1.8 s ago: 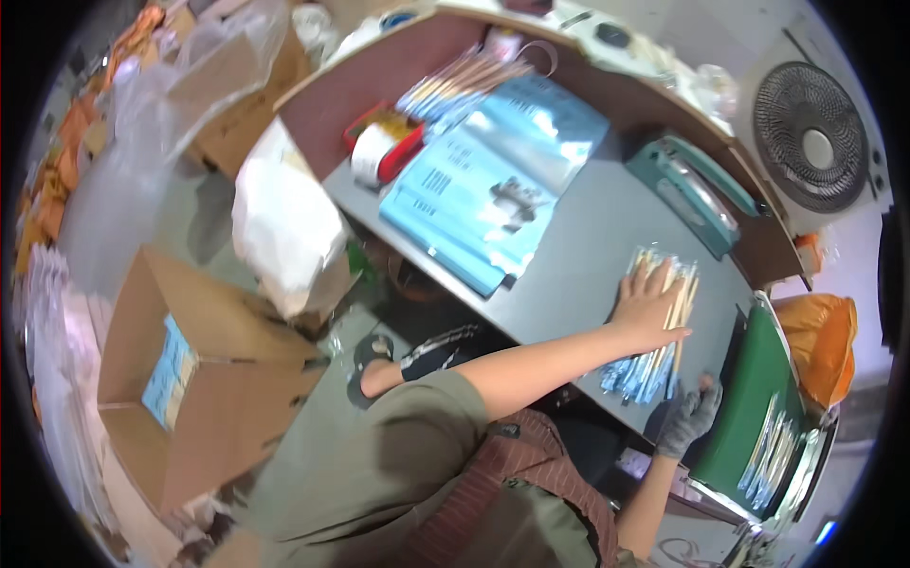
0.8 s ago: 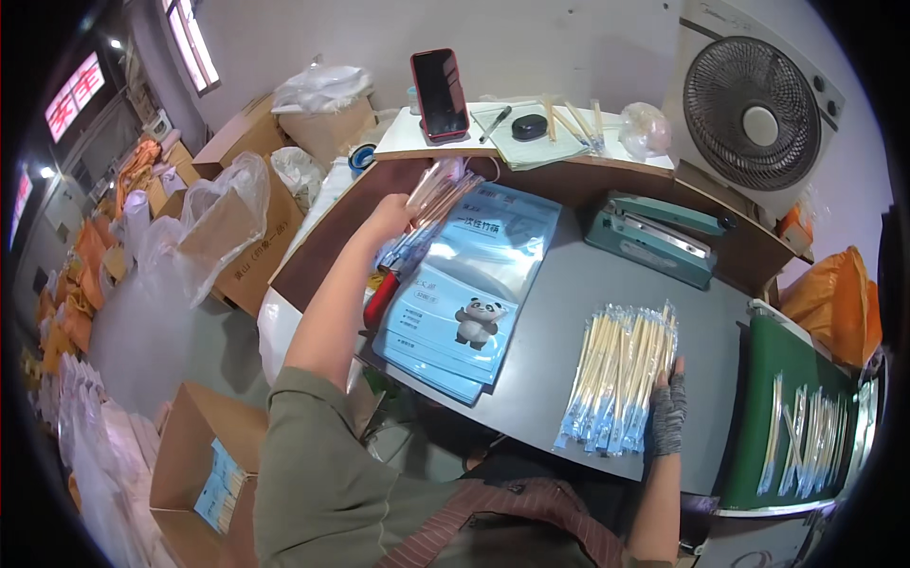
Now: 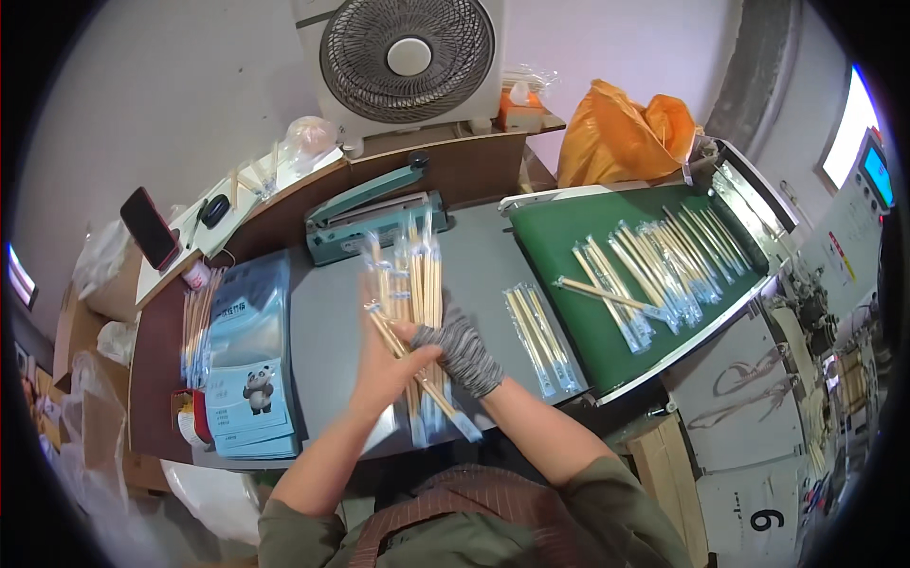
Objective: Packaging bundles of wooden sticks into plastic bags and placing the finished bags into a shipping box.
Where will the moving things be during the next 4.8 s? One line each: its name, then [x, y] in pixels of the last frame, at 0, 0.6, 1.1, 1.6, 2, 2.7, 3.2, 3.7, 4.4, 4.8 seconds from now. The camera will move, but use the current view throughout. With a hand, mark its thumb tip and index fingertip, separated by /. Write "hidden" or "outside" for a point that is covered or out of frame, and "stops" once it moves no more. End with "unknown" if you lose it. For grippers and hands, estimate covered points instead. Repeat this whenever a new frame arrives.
bundle of wrapped chopsticks: [415, 327] [454, 325] [451, 445] [444, 445] [460, 444] [465, 443] [456, 449] [476, 455] [444, 456] [458, 421]
blue panda plastic bag: [247, 348] [247, 348] [247, 348] [259, 344] [257, 334] [260, 329] [264, 325] [300, 344] [347, 350] [414, 291]
left hand: [438, 348]/[400, 296] [425, 388]/[371, 292] [336, 421]/[331, 422] [261, 393]/[252, 390] [252, 391]/[249, 384] [258, 402]/[251, 392] [247, 395]/[247, 386] [332, 398]/[330, 394] [385, 429]/[384, 418] [395, 406]/[361, 376]
right hand: [396, 331]/[410, 289] [384, 370]/[421, 279] [396, 394]/[394, 403] [386, 396]/[384, 405] [408, 398]/[403, 405] [428, 398]/[422, 401] [411, 403]/[406, 409] [452, 406]/[442, 409] [393, 385]/[383, 385] [444, 360]/[414, 366]

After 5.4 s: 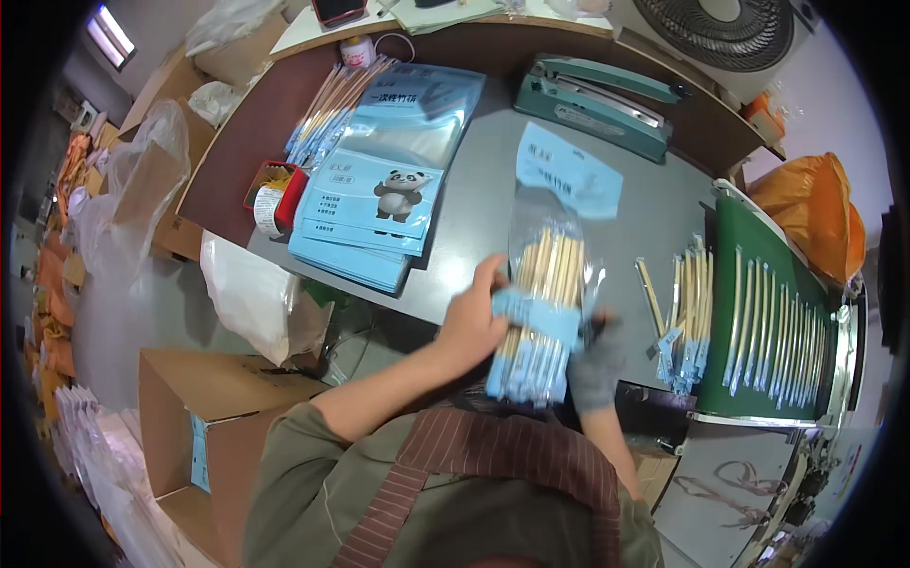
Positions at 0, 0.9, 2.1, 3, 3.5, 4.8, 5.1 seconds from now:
bundle of wrapped chopsticks: [540, 315] [577, 234] [511, 191] stops
blue panda plastic bag: [557, 234] [594, 180] [509, 200] stops
bundle of wrapped chopsticks: hidden hidden [685, 311] [636, 260] [611, 256] [689, 261] [685, 302]
left hand: [503, 310]/[500, 268] [503, 58]/[541, 56] [704, 298]/[685, 248] [632, 287]/[645, 228] [636, 282]/[630, 233] [658, 309]/[673, 210] [644, 338]/[678, 277]
right hand: [573, 340]/[596, 331] [735, 129]/[713, 118] [646, 369]/[687, 369] [801, 370]/[812, 373] [715, 346]/[741, 327] [683, 294]/[721, 209] [663, 323]/[704, 252]

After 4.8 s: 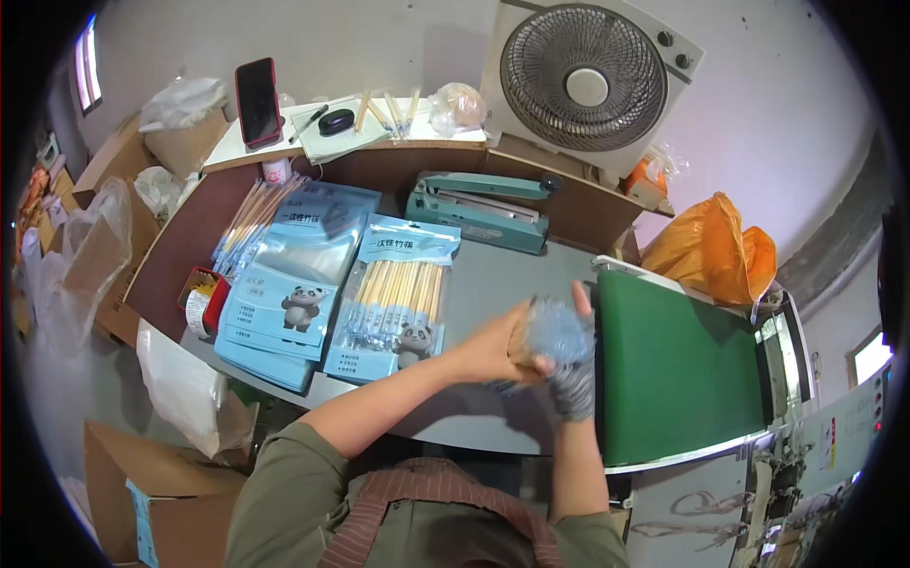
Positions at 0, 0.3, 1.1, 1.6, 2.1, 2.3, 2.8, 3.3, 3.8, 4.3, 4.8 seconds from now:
bundle of wrapped chopsticks: [552, 338] [552, 374] [435, 447] [446, 454] [487, 484] [485, 469] [454, 466] [475, 424] [486, 447] [505, 388] [431, 242]
blue panda plastic bag: [301, 267] [301, 267] [308, 270] [311, 255] [467, 314] [490, 331] [462, 330] [488, 343] [496, 416] [544, 341] [495, 182]
left hand: [533, 384]/[538, 296] [524, 410]/[545, 353] [292, 314]/[280, 308] [272, 288]/[279, 278] [476, 403]/[479, 397] [495, 413]/[491, 405] [459, 422]/[470, 408] [448, 410]/[449, 387] [439, 488]/[441, 472] [527, 334]/[511, 313] [391, 165]/[409, 142]
right hand: [534, 368]/[580, 285] [520, 395]/[567, 327] [457, 385]/[448, 385] [475, 394]/[464, 393] [529, 436]/[518, 426] [523, 419]/[505, 411] [489, 411]/[477, 395] [511, 424]/[536, 397] [521, 478]/[525, 458] [669, 313]/[659, 301] [638, 204]/[627, 186]

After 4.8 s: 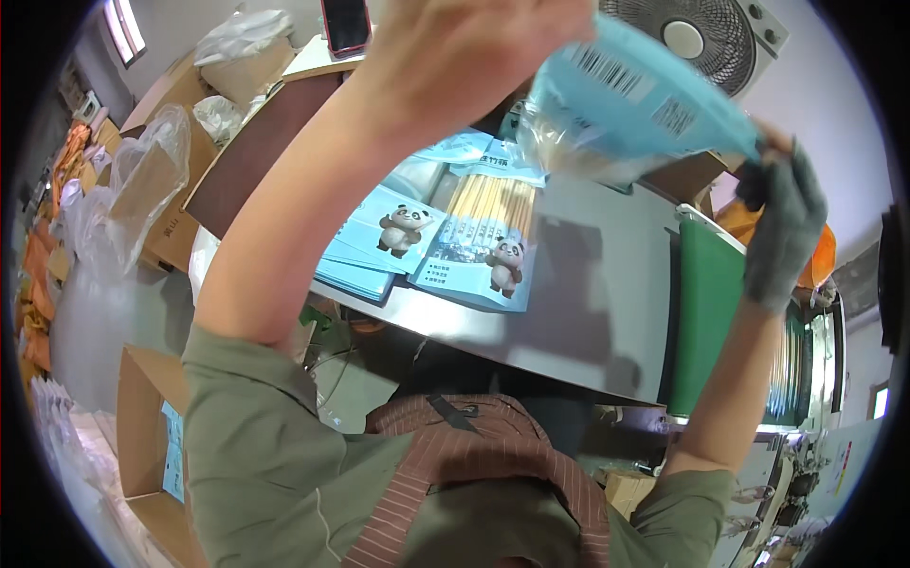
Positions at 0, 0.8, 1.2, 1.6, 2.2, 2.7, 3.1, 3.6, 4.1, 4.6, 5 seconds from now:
blue panda plastic bag: [485, 227] [483, 232] [524, 347] [366, 435] [203, 452] [225, 437] hidden hidden hidden hidden hidden
bundle of wrapped chopsticks: [569, 145] [498, 204] [554, 337] [424, 384] [191, 450] [218, 428] hidden hidden hidden hidden hidden
blue panda plastic bag: [619, 106] [497, 215] [558, 333] [420, 375] [191, 450] [216, 430] hidden hidden hidden hidden hidden
bundle of wrapped chopsticks: hidden hidden hidden hidden hidden hidden [667, 326] [643, 330] [551, 255] [553, 252] [581, 287]
blue panda plastic bag: [408, 199] [390, 190] [390, 173] stops
left hand: [548, 58]/[570, 41] [407, 192]/[394, 161] [535, 327]/[473, 292] [416, 424]/[410, 378] [188, 460]/[195, 456] [199, 473]/[186, 465] [387, 357]/[384, 320] [647, 321]/[646, 279] [525, 261]/[548, 220] [535, 258]/[549, 217] [590, 266]/[574, 228]
right hand: [752, 153]/[742, 135] [523, 212]/[547, 207] [589, 328]/[554, 340] [541, 364]/[526, 333] [228, 404]/[225, 383] [415, 393]/[408, 370] [633, 452]/[634, 447] [766, 426]/[772, 421] [790, 400]/[790, 418] [749, 381]/[760, 365] [643, 322]/[670, 317]

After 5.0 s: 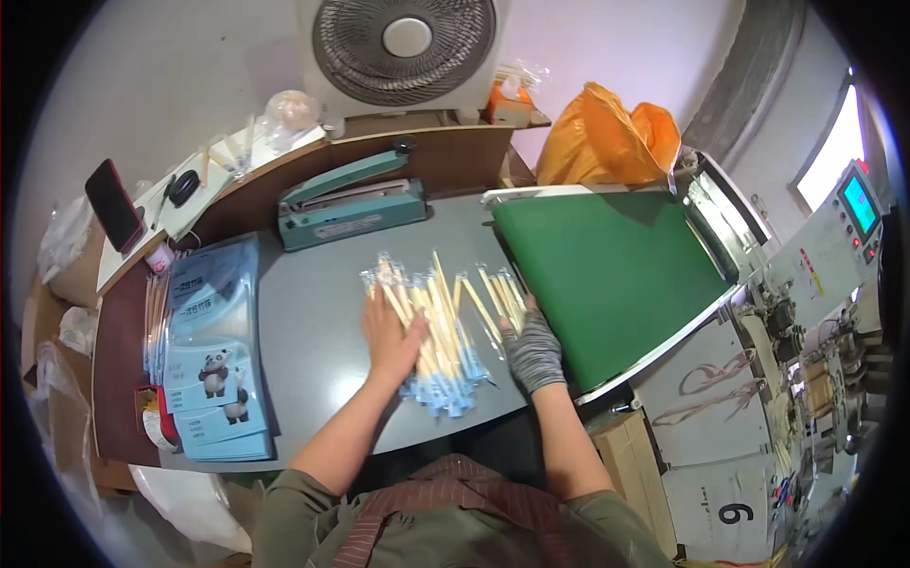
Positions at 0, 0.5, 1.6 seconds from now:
bundle of wrapped chopsticks: [424, 338] [398, 330] [395, 325]
left hand: [420, 314]/[389, 287] [410, 302]/[383, 273] [317, 295]/[320, 285]
right hand: [505, 325]/[530, 301] [422, 327]/[439, 307] [462, 371]/[463, 368]

